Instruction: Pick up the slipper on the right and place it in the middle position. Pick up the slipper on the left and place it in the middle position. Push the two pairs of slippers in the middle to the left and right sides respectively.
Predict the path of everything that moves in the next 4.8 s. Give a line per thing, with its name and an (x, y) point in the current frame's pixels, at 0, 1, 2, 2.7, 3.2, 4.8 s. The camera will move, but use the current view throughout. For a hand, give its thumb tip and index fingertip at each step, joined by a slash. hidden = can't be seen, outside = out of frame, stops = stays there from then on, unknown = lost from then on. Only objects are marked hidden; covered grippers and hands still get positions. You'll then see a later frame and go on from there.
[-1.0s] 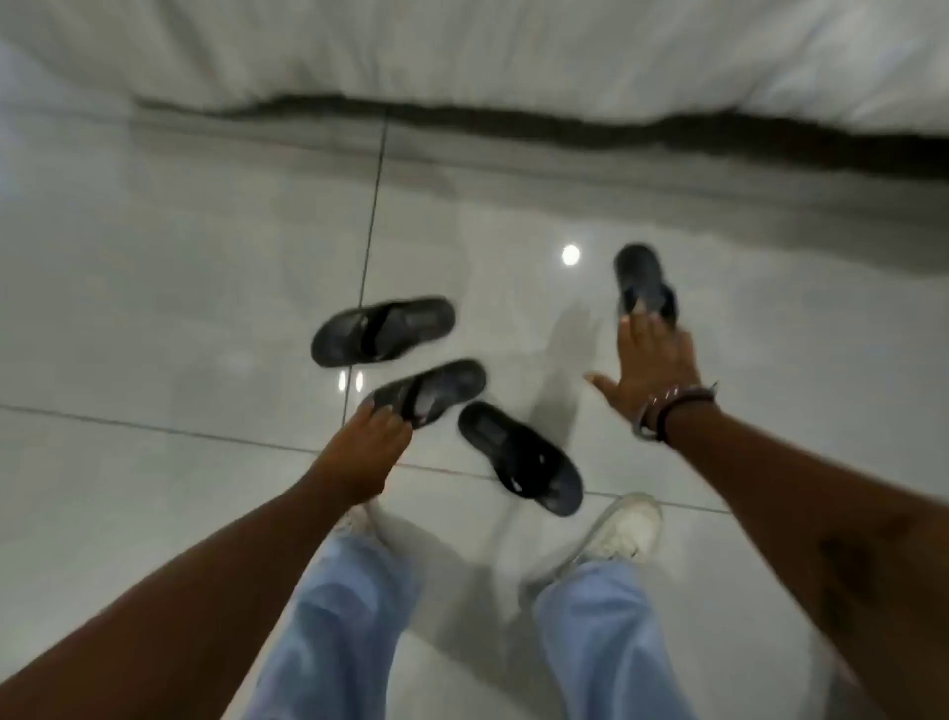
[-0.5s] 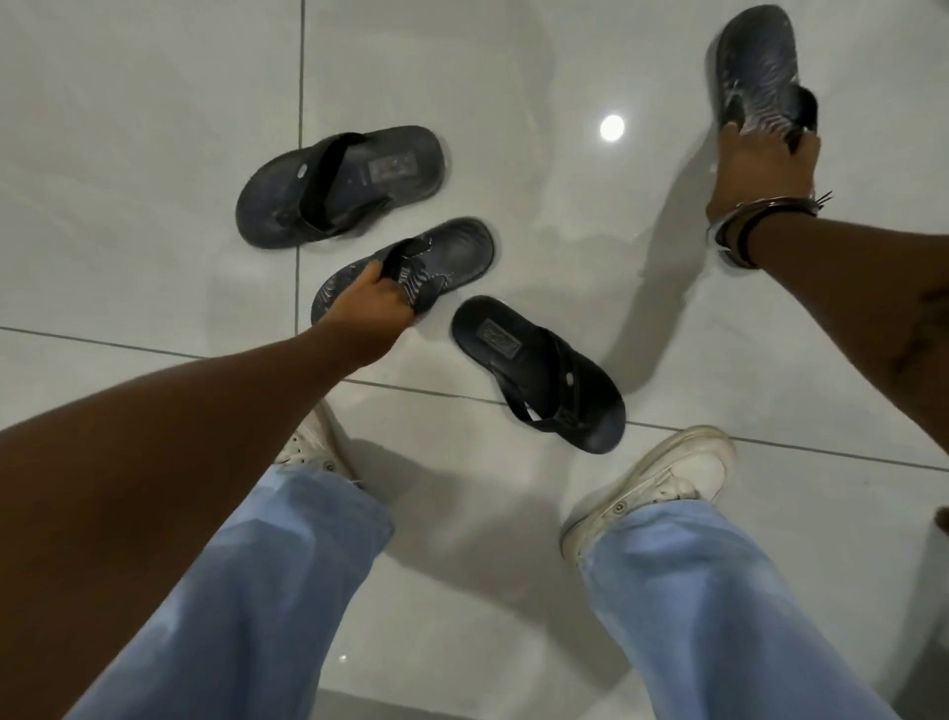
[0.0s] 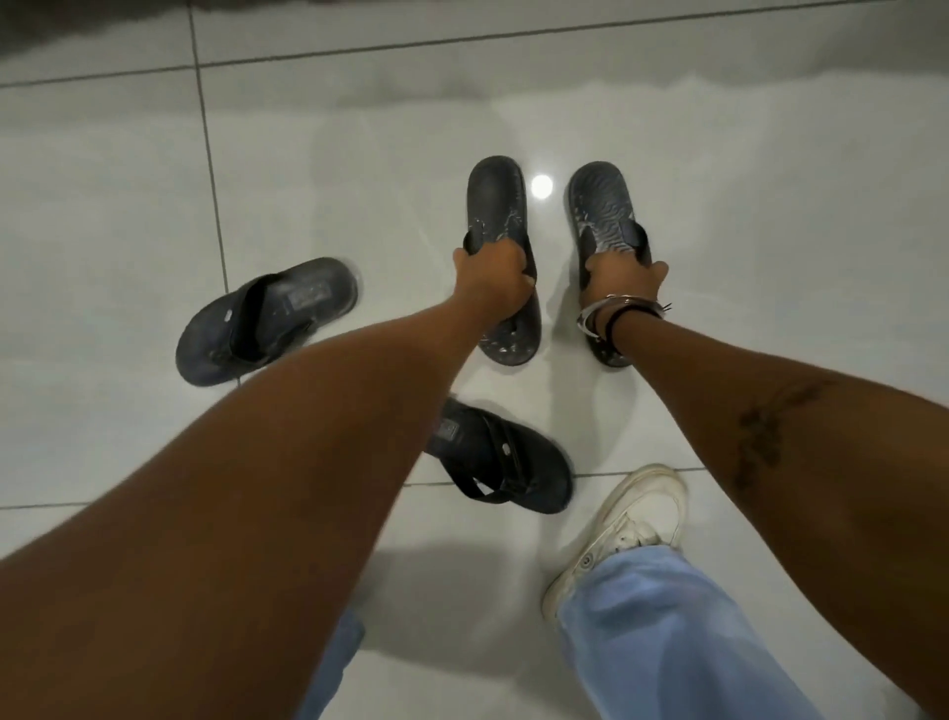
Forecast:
black patterned flip-flop: (501, 260) (518, 262) (518, 262) (518, 262) (518, 262) (531, 269)
black flip-flop with heel label: (267, 319) (259, 314) (251, 336) (191, 254) (154, 169) (165, 184)
black flip-flop with heel label: (492, 454) (497, 448) (349, 356) (278, 250) (252, 180) (251, 180)
left hand: (521, 276)/(517, 287) (231, 383)/(236, 385) (324, 357)/(300, 377) (228, 246)/(212, 249) (198, 160)/(184, 167) (436, 319)/(374, 195)
right hand: (592, 283)/(592, 275) (505, 485)/(504, 472) (367, 303)/(367, 251) (376, 305)/(410, 183) (374, 301)/(408, 180) (551, 235)/(560, 253)

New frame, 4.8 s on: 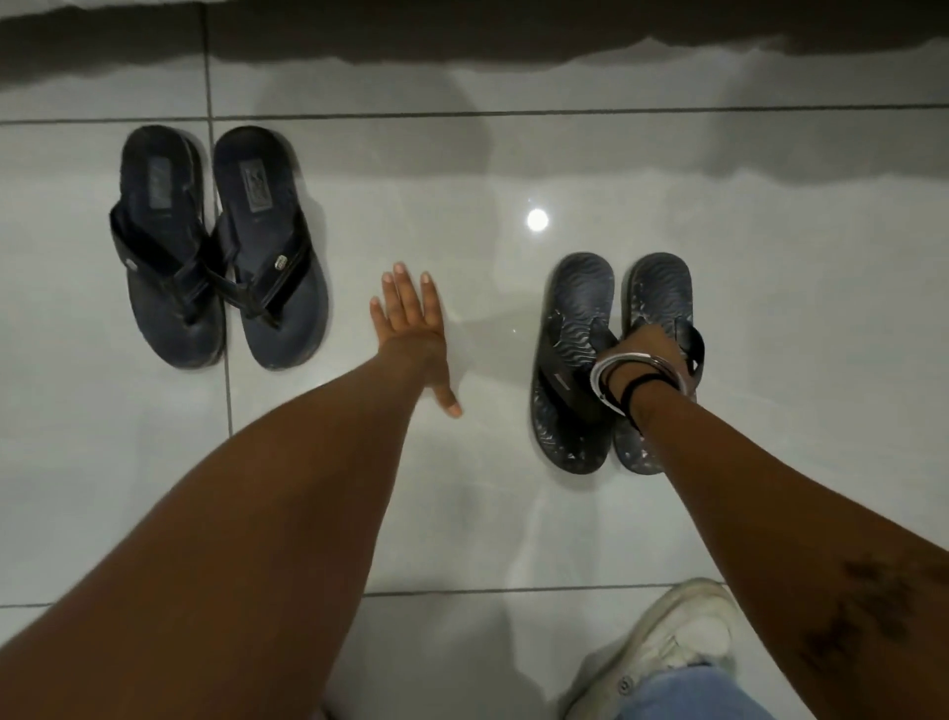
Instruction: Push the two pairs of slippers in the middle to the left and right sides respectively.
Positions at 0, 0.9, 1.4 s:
black patterned flip-flop: (658, 361) (723, 227) (726, 230)
black patterned flip-flop: (574, 362) (646, 229) (646, 232)
right hand: (603, 332)/(608, 348) (686, 203)/(704, 191) (690, 207)/(701, 205)

